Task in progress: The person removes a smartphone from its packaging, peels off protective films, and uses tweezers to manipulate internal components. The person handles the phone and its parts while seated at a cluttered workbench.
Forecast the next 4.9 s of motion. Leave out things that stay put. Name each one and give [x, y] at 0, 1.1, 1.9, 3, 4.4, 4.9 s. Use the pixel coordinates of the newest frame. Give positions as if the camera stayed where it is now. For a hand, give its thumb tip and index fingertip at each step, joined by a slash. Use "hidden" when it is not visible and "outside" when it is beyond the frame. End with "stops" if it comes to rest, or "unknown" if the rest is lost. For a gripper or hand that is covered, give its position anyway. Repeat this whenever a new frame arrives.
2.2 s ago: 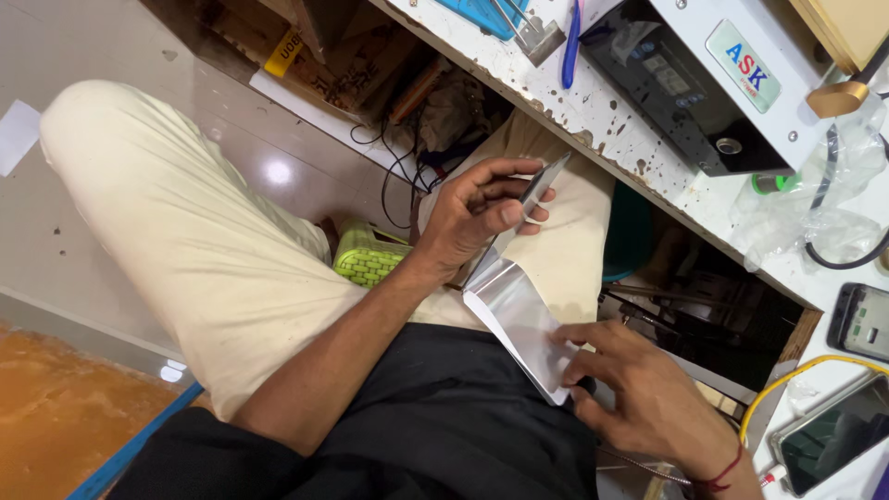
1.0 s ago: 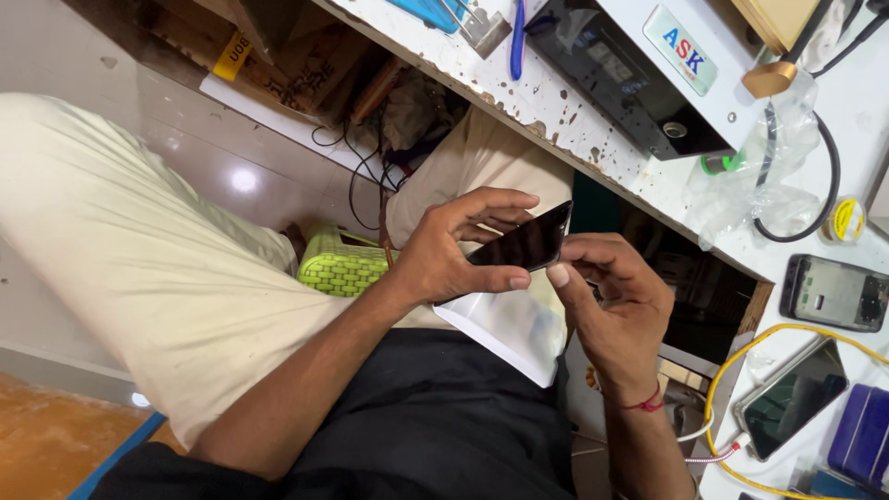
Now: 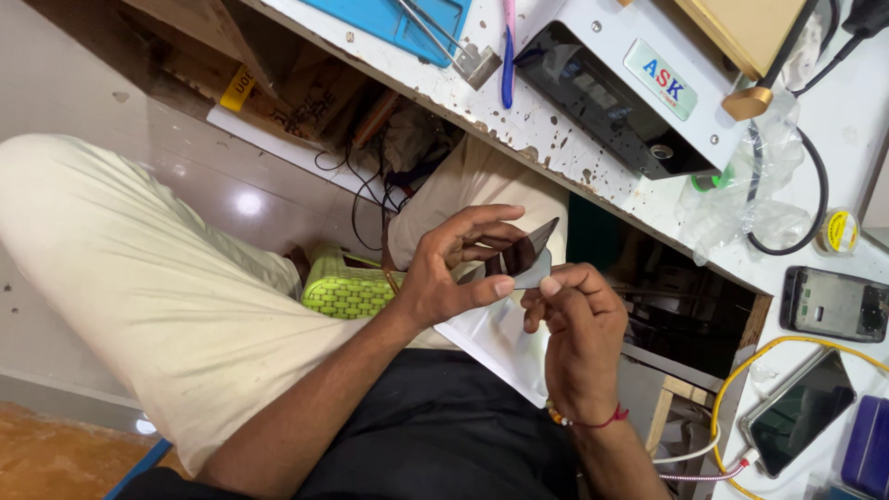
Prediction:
smartphone display with attached backlight films: [511, 258] [454, 237] [451, 238] [452, 240] [455, 239] [457, 230]
left hand: [508, 287]/[515, 211] [430, 221]/[470, 201] [428, 234]/[462, 195] [426, 241]/[462, 204] [416, 218]/[479, 193] [501, 312]/[495, 247]
right hand: [551, 282]/[546, 289] [510, 320]/[506, 328] [533, 368]/[528, 371] [545, 398]/[545, 403] [572, 365]/[575, 370] [589, 270]/[588, 281]

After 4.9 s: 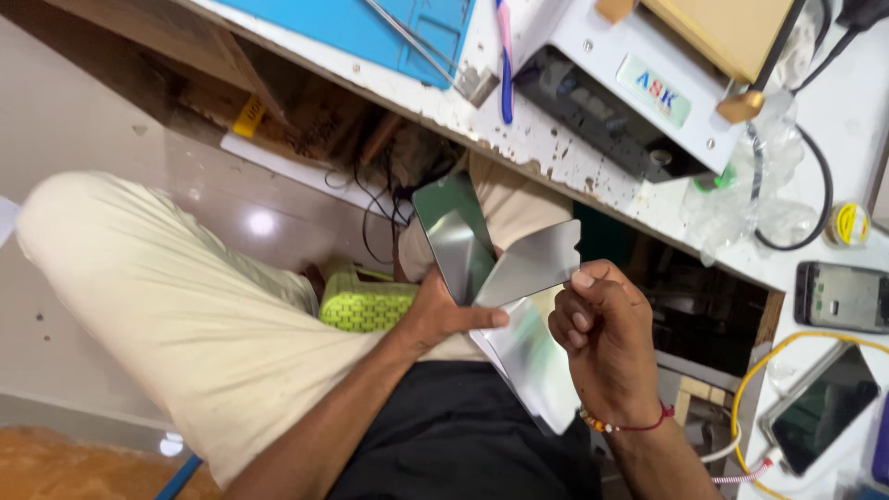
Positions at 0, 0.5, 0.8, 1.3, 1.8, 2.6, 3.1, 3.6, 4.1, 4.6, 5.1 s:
smartphone display with attached backlight films: [458, 247] [450, 150] hidden hidden hidden hidden hidden hidden hidden hidden hidden
left hand: [504, 323]/[495, 260] [532, 272]/[523, 186] unknown
right hand: [584, 278]/[583, 289] [655, 164]/[644, 174] unknown

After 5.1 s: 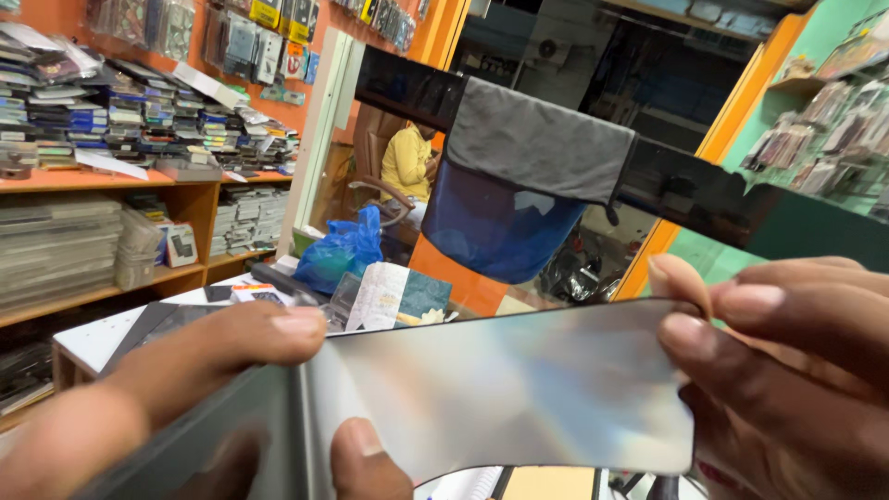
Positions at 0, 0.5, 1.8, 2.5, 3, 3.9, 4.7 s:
smartphone display with attached backlight films: [229, 444] [248, 337] [231, 390] [362, 467] outside outside outside
left hand: [311, 424]/[265, 346] [393, 418]/[386, 374] [338, 367]/[341, 381] outside/[402, 489] outside outside outside
right hand: [640, 343]/[689, 329] [579, 271]/[614, 279] [558, 288]/[577, 302] outside outside/[492, 491] outside/[480, 497] outside/[470, 498]

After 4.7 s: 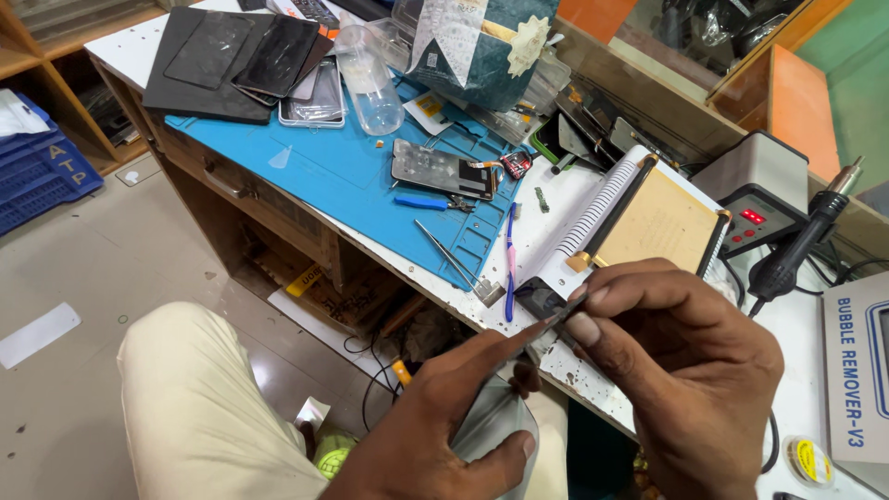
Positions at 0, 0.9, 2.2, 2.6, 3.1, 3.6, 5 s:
smartphone display with attached backlight films: [517, 364] [516, 355] [507, 338] [492, 342] [498, 338] [453, 310] [490, 314]
left hand: [526, 447]/[549, 334] [503, 385]/[520, 296] [512, 376]/[500, 286] [462, 358]/[508, 314] [451, 324]/[537, 352] [404, 315]/[477, 350] [424, 322]/[511, 343]
right hand: [584, 324]/[599, 301] [567, 316]/[577, 253] [571, 317]/[569, 254] [531, 301]/[547, 245] [543, 303]/[554, 252] [470, 338]/[516, 237] [455, 371]/[533, 221]

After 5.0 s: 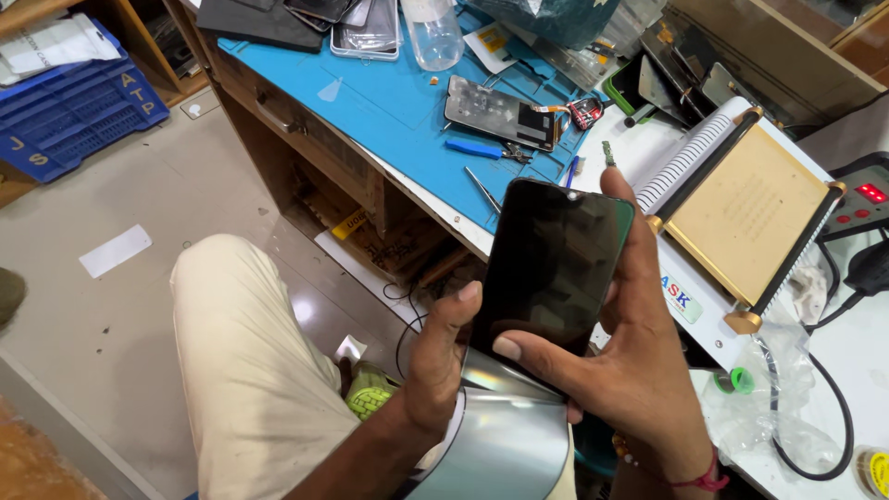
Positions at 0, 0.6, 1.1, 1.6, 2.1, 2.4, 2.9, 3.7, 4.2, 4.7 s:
smartphone display with attached backlight films: [547, 282] [512, 278] [518, 281] [528, 271] [525, 273] [521, 274] [510, 279] [480, 272] [482, 274] [499, 272]
left hand: [471, 284]/[567, 315] [439, 280]/[548, 264] [452, 284]/[559, 280] [456, 278]/[523, 284] [460, 292]/[522, 310] [455, 285]/[540, 296] [444, 282]/[538, 295] [424, 302]/[519, 269] [426, 294]/[507, 299] [433, 289]/[491, 294]
right hand: [502, 342]/[612, 177] [514, 353]/[577, 210] [523, 353]/[567, 232] [524, 347]/[568, 228] [527, 351]/[565, 231] [526, 350]/[563, 232] [519, 358]/[565, 240] [521, 377]/[540, 256] [519, 372]/[537, 258] [523, 358]/[548, 250]

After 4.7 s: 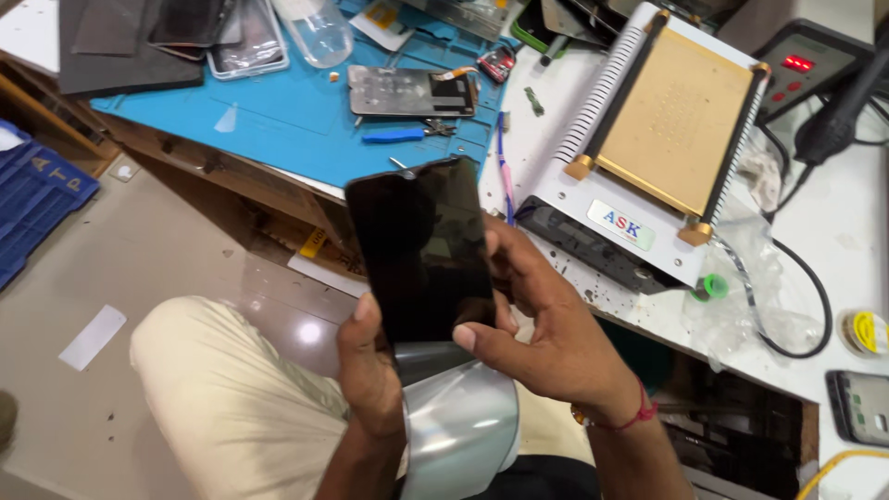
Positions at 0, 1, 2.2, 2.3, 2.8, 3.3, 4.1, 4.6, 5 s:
smartphone display with attached backlight films: [424, 264] [413, 241] [410, 249] [385, 234] [325, 233] [302, 238] [375, 248] [391, 254] [401, 255]
translucent notched film sheet: hidden hidden hidden hidden hidden hidden hidden [432, 246] [420, 215]
left hand: [367, 300]/[427, 287] [364, 252]/[455, 224] [350, 250]/[452, 235] [331, 241]/[419, 202] [276, 253]/[350, 192] [258, 261]/[325, 201] [334, 254]/[398, 226] [352, 256]/[416, 234] [335, 255]/[436, 236]
right hand: [465, 344]/[464, 227] [478, 343]/[460, 265] [479, 270]/[480, 214] [472, 277]/[472, 244] [432, 370]/[447, 299] [423, 401]/[451, 295] [473, 374]/[461, 274] [456, 261]/[464, 178] [441, 242]/[457, 168]

